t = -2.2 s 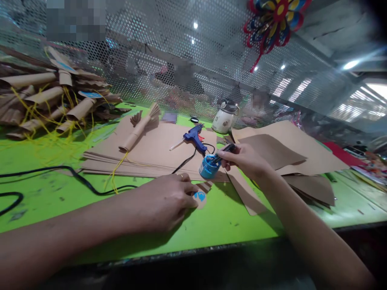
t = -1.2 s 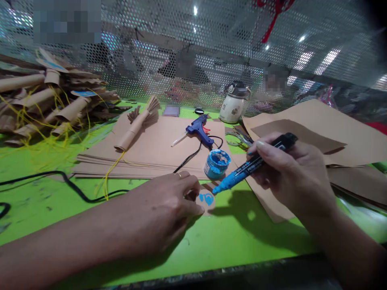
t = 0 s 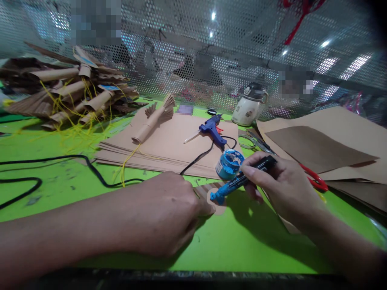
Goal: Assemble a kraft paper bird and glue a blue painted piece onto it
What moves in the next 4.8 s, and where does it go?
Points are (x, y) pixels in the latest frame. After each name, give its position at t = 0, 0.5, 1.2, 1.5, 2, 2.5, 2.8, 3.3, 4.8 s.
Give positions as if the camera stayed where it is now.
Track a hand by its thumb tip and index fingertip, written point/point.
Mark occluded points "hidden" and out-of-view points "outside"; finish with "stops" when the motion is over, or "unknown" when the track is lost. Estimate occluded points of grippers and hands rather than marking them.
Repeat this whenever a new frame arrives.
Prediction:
left hand: (197, 216)/(217, 219) (183, 222)/(209, 223) (181, 222)/(204, 227) (181, 220)/(205, 223) (178, 222)/(201, 225) (178, 223)/(202, 226) (180, 226)/(202, 228) (182, 221)/(206, 222) (182, 222)/(198, 230)

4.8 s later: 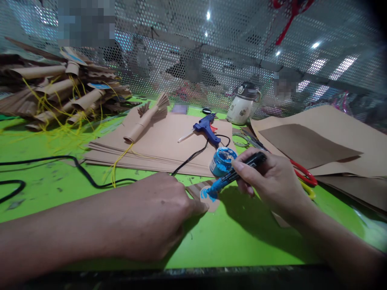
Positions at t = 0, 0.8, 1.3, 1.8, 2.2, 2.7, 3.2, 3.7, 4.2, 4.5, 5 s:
left hand: (174, 221)/(191, 228) (176, 221)/(199, 225) (172, 221)/(196, 226) (172, 221)/(197, 226) (173, 220)/(199, 224) (173, 222)/(193, 228) (174, 222)/(199, 228) (172, 223)/(195, 229) (171, 221)/(192, 228) (170, 221)/(198, 225) (171, 220)/(196, 222)
right hand: (231, 163)/(235, 172) (232, 163)/(238, 173) (231, 162)/(237, 172) (231, 165)/(238, 176) (234, 159)/(240, 168) (228, 166)/(235, 176) (229, 166)/(234, 175) (232, 162)/(238, 172) (227, 171)/(233, 178) (233, 165)/(240, 175) (230, 168)/(236, 176)

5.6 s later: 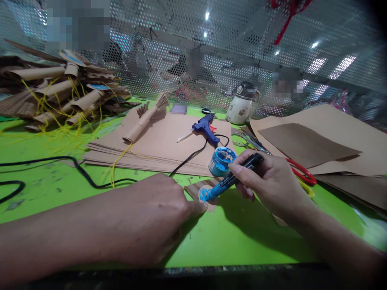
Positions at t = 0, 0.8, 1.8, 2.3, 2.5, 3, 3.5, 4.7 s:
black marker with blue paint-covered tip: (235, 177) (235, 177) (231, 178) (233, 179) (232, 180) (232, 179) (232, 176) (228, 174)
left hand: (169, 222)/(196, 223) (169, 223)/(200, 217) (175, 226)/(194, 226) (173, 228)/(186, 232) (173, 227)/(186, 232) (173, 225)/(192, 227) (175, 226)/(196, 226) (176, 225)/(187, 230)

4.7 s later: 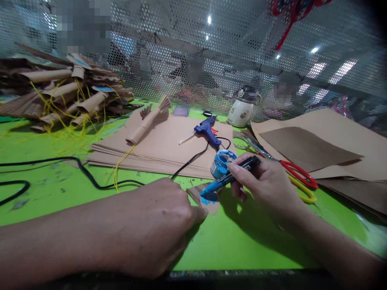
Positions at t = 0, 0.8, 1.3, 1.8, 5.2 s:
black marker with blue paint-covered tip: (230, 176) (232, 175) (237, 175) (235, 175) (247, 177)
left hand: (178, 228)/(189, 233) (178, 227)/(190, 229) (179, 227)/(199, 226) (181, 225)/(195, 230) unknown
right hand: (227, 166)/(232, 178) (227, 164)/(233, 176) (234, 162)/(238, 173) (232, 164)/(237, 176) (241, 168)/(246, 179)

